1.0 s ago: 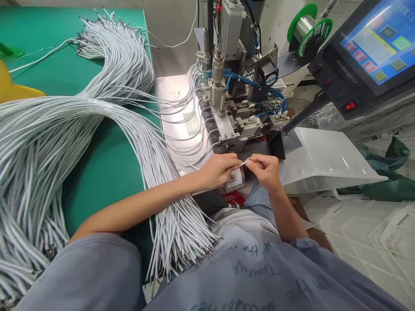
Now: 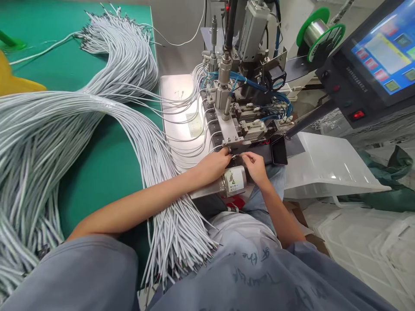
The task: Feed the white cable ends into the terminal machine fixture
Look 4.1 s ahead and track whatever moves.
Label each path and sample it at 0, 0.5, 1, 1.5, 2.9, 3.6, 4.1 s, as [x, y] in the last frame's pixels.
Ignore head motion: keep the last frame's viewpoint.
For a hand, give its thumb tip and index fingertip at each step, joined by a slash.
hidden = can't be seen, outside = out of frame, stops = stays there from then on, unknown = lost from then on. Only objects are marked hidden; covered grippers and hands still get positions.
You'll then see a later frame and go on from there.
white cable: [235, 155] [232, 155] [231, 154] [223, 154] [217, 145] stops
left hand: [223, 162]/[226, 163] [225, 162]/[232, 158] [226, 161]/[231, 158] [214, 159]/[215, 162] [242, 165]/[247, 168] [237, 161]/[235, 163] [233, 161]/[237, 164]
right hand: [242, 155]/[238, 157] [236, 154]/[238, 159] [235, 153]/[237, 158] [248, 157]/[245, 164] [247, 162]/[244, 164] [244, 158]/[242, 166] [243, 155]/[239, 161]

